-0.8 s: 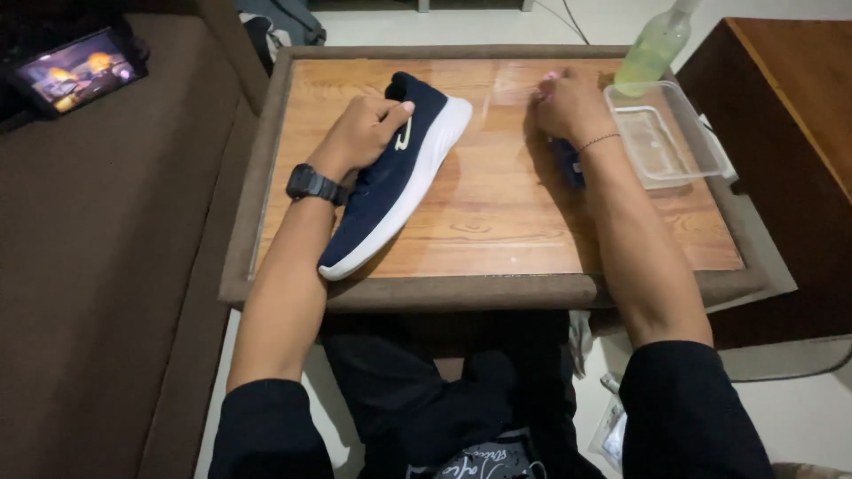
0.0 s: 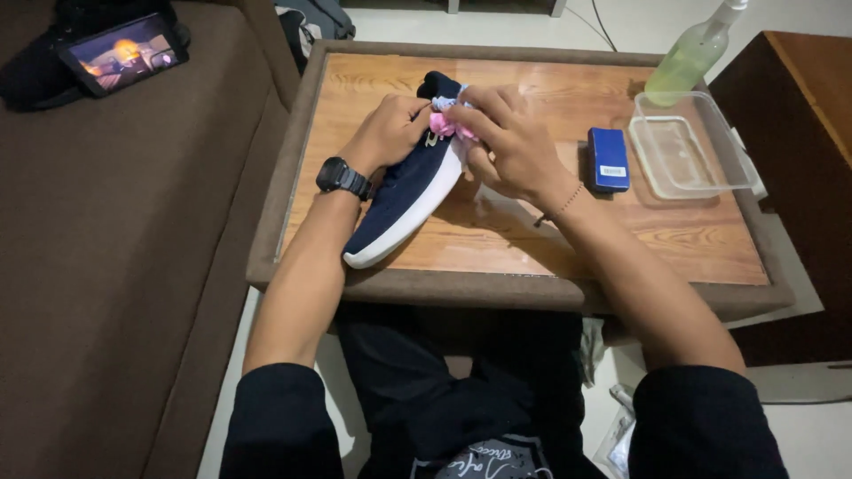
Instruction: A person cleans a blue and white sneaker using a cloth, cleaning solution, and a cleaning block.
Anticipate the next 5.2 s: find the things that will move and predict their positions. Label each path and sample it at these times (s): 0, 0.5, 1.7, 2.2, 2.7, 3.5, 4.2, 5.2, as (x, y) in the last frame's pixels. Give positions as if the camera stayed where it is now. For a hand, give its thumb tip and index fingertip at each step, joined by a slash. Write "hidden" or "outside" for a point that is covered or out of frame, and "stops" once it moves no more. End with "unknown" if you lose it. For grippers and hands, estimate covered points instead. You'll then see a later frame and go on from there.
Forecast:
pink and blue cloth: (450, 118) (445, 159) (485, 124) (463, 168) (445, 216) (606, 66) (458, 162) (581, 83)
right hand: (474, 144)/(448, 111) (449, 172)/(441, 156) (480, 144)/(475, 108) (454, 187)/(444, 162) (444, 242)/(419, 224) (614, 60)/(619, 38) (445, 187)/(440, 157) (588, 88)/(597, 48)

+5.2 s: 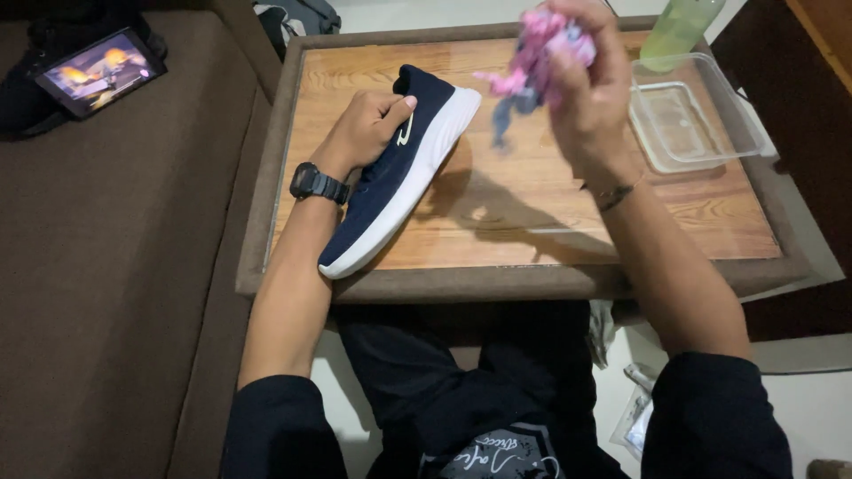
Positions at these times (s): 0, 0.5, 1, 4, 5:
navy and white sneaker: (395, 173) (400, 174) (401, 170) (450, 203) (423, 177)
pink and blue cloth: (543, 56) (593, 32) (564, 67) stops
blue cleaning block: (601, 136) (601, 136) (601, 136) (588, 102) (657, 83)
left hand: (410, 100)/(382, 132) (413, 101)/(387, 130) (411, 93)/(400, 118) (458, 421)/(542, 450) (472, 117)/(440, 118)
right hand: (550, 61)/(554, 16) (613, 8)/(611, 0) (578, 70)/(574, 36) (598, 135)/(575, 81) (660, 101)/(661, 78)

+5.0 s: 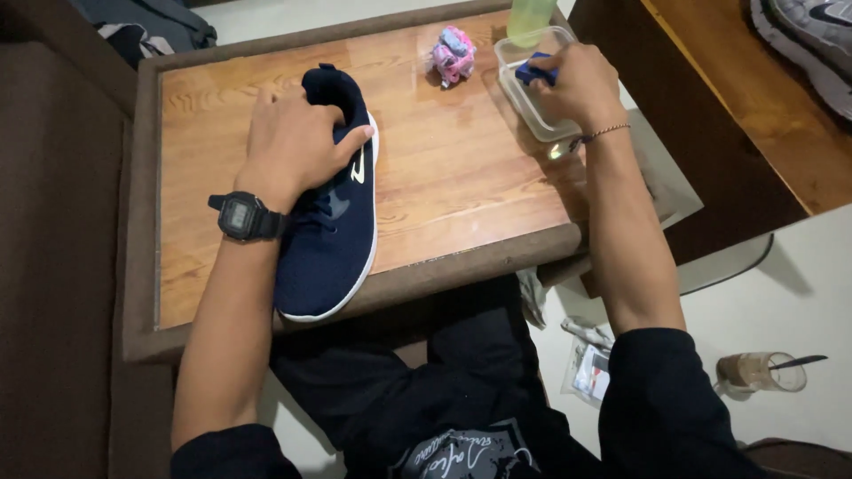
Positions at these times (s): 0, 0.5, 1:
navy and white sneaker: (330, 197) (323, 199) (353, 145)
blue cleaning block: (537, 71) (545, 58) (562, 63)
left hand: (367, 128)/(334, 133) (362, 160)/(332, 145) (303, 141)/(303, 139)
right hand: (542, 87)/(539, 66) (544, 71)/(543, 48) (564, 79)/(563, 57)

